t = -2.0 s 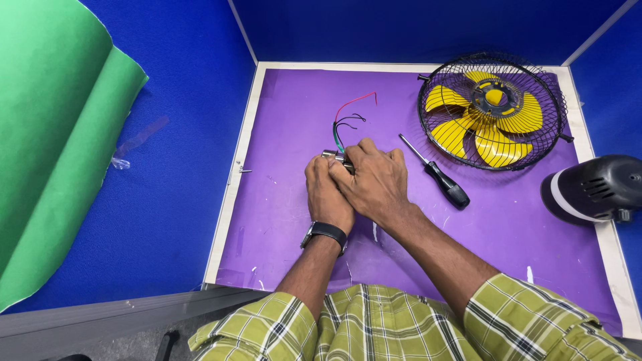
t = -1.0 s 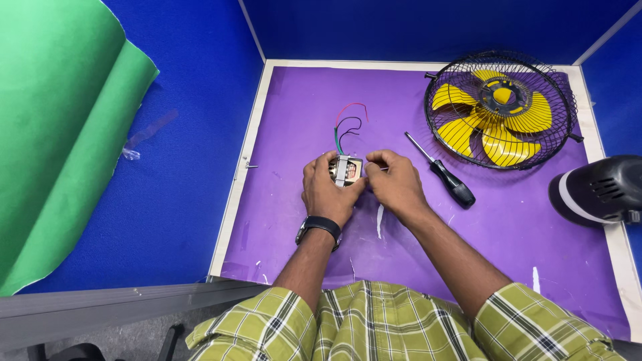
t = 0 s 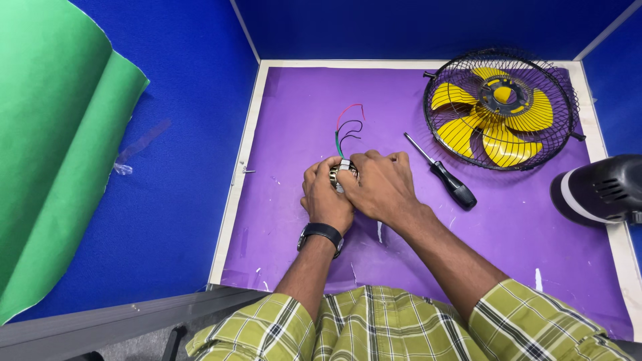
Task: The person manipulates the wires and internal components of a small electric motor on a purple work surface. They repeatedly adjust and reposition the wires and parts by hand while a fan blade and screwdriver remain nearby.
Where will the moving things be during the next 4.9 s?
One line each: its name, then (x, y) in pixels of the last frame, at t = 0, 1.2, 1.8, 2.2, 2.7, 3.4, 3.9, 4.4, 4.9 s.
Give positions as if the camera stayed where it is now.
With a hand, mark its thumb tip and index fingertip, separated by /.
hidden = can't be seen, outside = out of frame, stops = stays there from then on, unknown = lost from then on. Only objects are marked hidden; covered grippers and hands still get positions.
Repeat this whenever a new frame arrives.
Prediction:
left hand: (354, 182)/(340, 159) (355, 181)/(339, 157) (356, 203)/(328, 166) (346, 188)/(335, 173) (334, 163)/(331, 173) (339, 157)/(334, 173) (348, 181)/(334, 159) (351, 174)/(342, 165) (342, 166)/(338, 170)
right hand: (346, 175)/(355, 172) (338, 178)/(353, 178) (350, 210)/(364, 171) (361, 182)/(359, 163) (358, 163)/(356, 158) (364, 158)/(359, 162) (370, 185)/(374, 156) (375, 165)/(371, 173) (370, 169)/(368, 160)

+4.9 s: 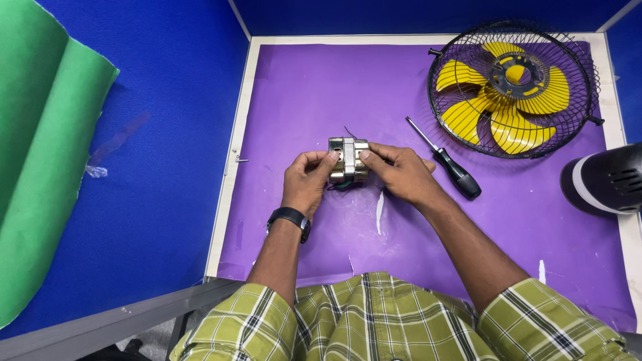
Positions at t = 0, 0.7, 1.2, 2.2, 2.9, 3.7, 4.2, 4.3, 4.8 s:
small metal electric motor with wires: (348, 160) (350, 158) (336, 149) (348, 142) stops
long thin metal screw: (242, 160) (242, 160) (242, 160) (219, 150) hidden hidden (212, 153) (211, 151) (208, 156)
left hand: (334, 155)/(331, 158) (334, 159)/(329, 153) (292, 173)/(287, 168) (208, 177)/(210, 168) (209, 166)/(210, 165) (202, 176)/(205, 174) (194, 156)/(193, 156) (188, 156)/(191, 156) (191, 163)/(202, 164)
right hand: (364, 158)/(363, 147) (358, 153)/(361, 152) (309, 151)/(315, 126) (207, 155)/(211, 144) (197, 144)/(204, 146) (193, 142)/(196, 149) (191, 144)/(189, 142) (192, 140)/(192, 140) (190, 152)/(190, 156)

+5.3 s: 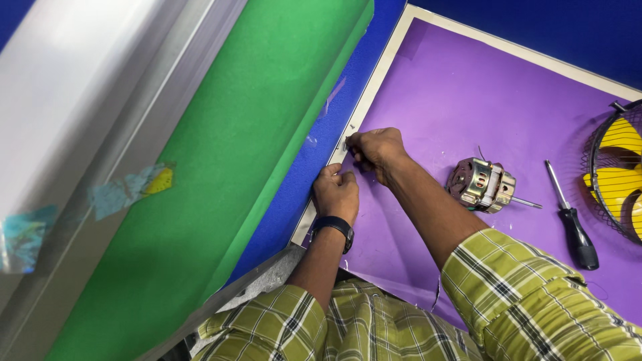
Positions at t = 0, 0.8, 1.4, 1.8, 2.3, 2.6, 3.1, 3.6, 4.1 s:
long thin metal screw: (347, 144) (347, 143) (347, 143) (347, 139) (356, 148) (362, 154) (373, 165) (471, 178) (569, 191)
left hand: (350, 173)/(339, 166) (353, 173)/(345, 163) (353, 171)/(346, 163) (351, 174)/(344, 164) (347, 177)/(345, 171) (350, 179)/(347, 172) (367, 166)/(369, 167) (466, 173)/(470, 175) (524, 225)/(485, 187)
right hand: (349, 139)/(355, 147) (355, 144)/(356, 135) (360, 139)/(362, 142) (354, 147)/(355, 154) (343, 147)/(349, 156) (348, 148)/(350, 156) (382, 170)/(384, 173) (484, 183)/(482, 177) (567, 201)/(556, 200)

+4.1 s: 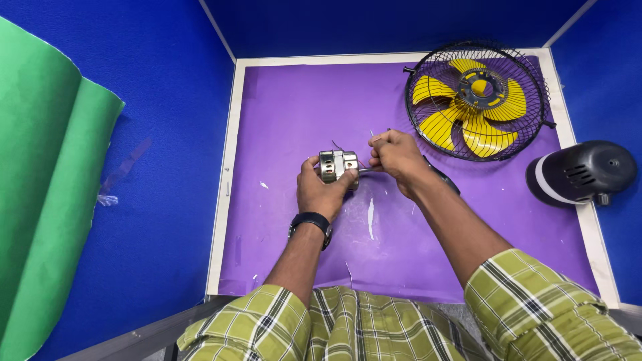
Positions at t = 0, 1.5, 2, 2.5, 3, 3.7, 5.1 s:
small metal electric motor with wires: (338, 166) (328, 175) (332, 175) (330, 173) (323, 172) (312, 172) (311, 177)
long thin metal screw: (372, 134) (345, 162) (339, 167) (358, 156) (343, 154) (326, 151) hidden
left hand: (352, 176)/(318, 161) (331, 189)/(310, 153) (337, 182)/(328, 152) (332, 177)/(317, 149) (324, 185)/(303, 161) (324, 190)/(294, 155) (316, 193)/(305, 154)
right hand: (374, 142)/(370, 145) (349, 164)/(350, 172) (343, 169)/(347, 173) (357, 159)/(362, 164) (344, 159)/(343, 163) (329, 157)/(329, 156) (319, 163)/(322, 167)

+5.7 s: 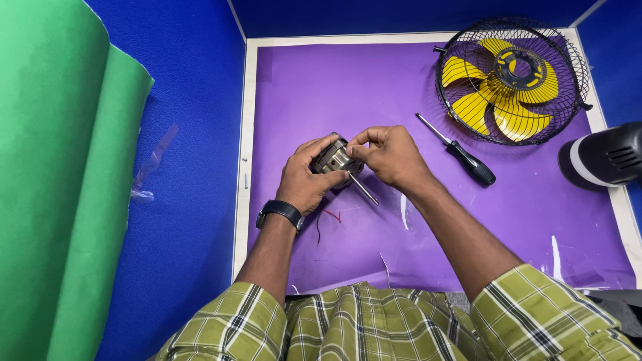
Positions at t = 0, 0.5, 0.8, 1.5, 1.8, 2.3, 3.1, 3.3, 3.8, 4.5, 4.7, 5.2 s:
small metal electric motor with wires: (337, 161) (336, 160) (338, 167) (336, 165) (340, 162) (342, 163) (336, 160) (332, 158) (320, 151) stops
long thin metal screw: (345, 148) (339, 143) (348, 143) (365, 143) (356, 141) (349, 140) (347, 148) (340, 148) (328, 146) stops
left hand: (346, 179)/(337, 139) (344, 178)/(328, 146) (340, 161)/(335, 149) (331, 155)/(333, 143) (333, 154)/(335, 144) (334, 153)/(339, 144) (336, 152)/(322, 135) (327, 148)/(310, 152) (328, 152)/(321, 154) (325, 149)/(318, 144) stops
right hand: (351, 151)/(352, 151) (347, 152)/(344, 144) (354, 152)/(348, 156) (374, 138)/(373, 140) (356, 134)/(356, 138) (352, 138)/(352, 131) (355, 144)/(349, 131) (351, 141)/(349, 135) (341, 143)/(342, 138) (345, 145)/(343, 141) (342, 143)/(343, 149) (340, 142)/(341, 132)

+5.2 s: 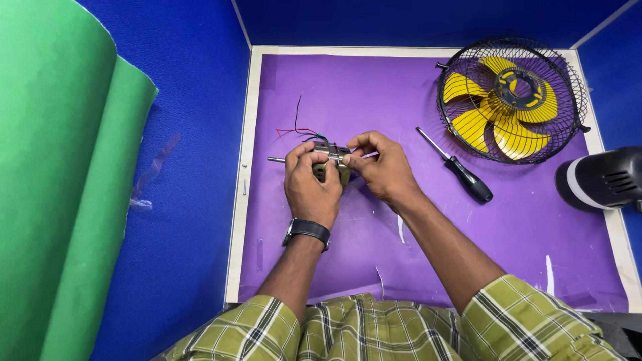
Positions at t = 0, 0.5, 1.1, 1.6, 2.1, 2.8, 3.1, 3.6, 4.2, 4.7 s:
left hand: (332, 164)/(324, 159) (332, 163)/(323, 159) (331, 162)/(322, 157) (329, 160)/(321, 156) (331, 162)/(322, 159) (338, 166)/(332, 166) (336, 166)/(322, 158) (332, 158)/(304, 144) (332, 157)/(305, 150) (334, 159)/(307, 151)
right hand: (346, 156)/(347, 147) (345, 155)/(343, 146) (348, 158)/(344, 161) (354, 153)/(349, 151) (354, 159)/(351, 154) (357, 161)/(352, 154) (355, 164)/(349, 162) (354, 160)/(351, 145) (353, 161)/(354, 164) (351, 159)/(352, 163)

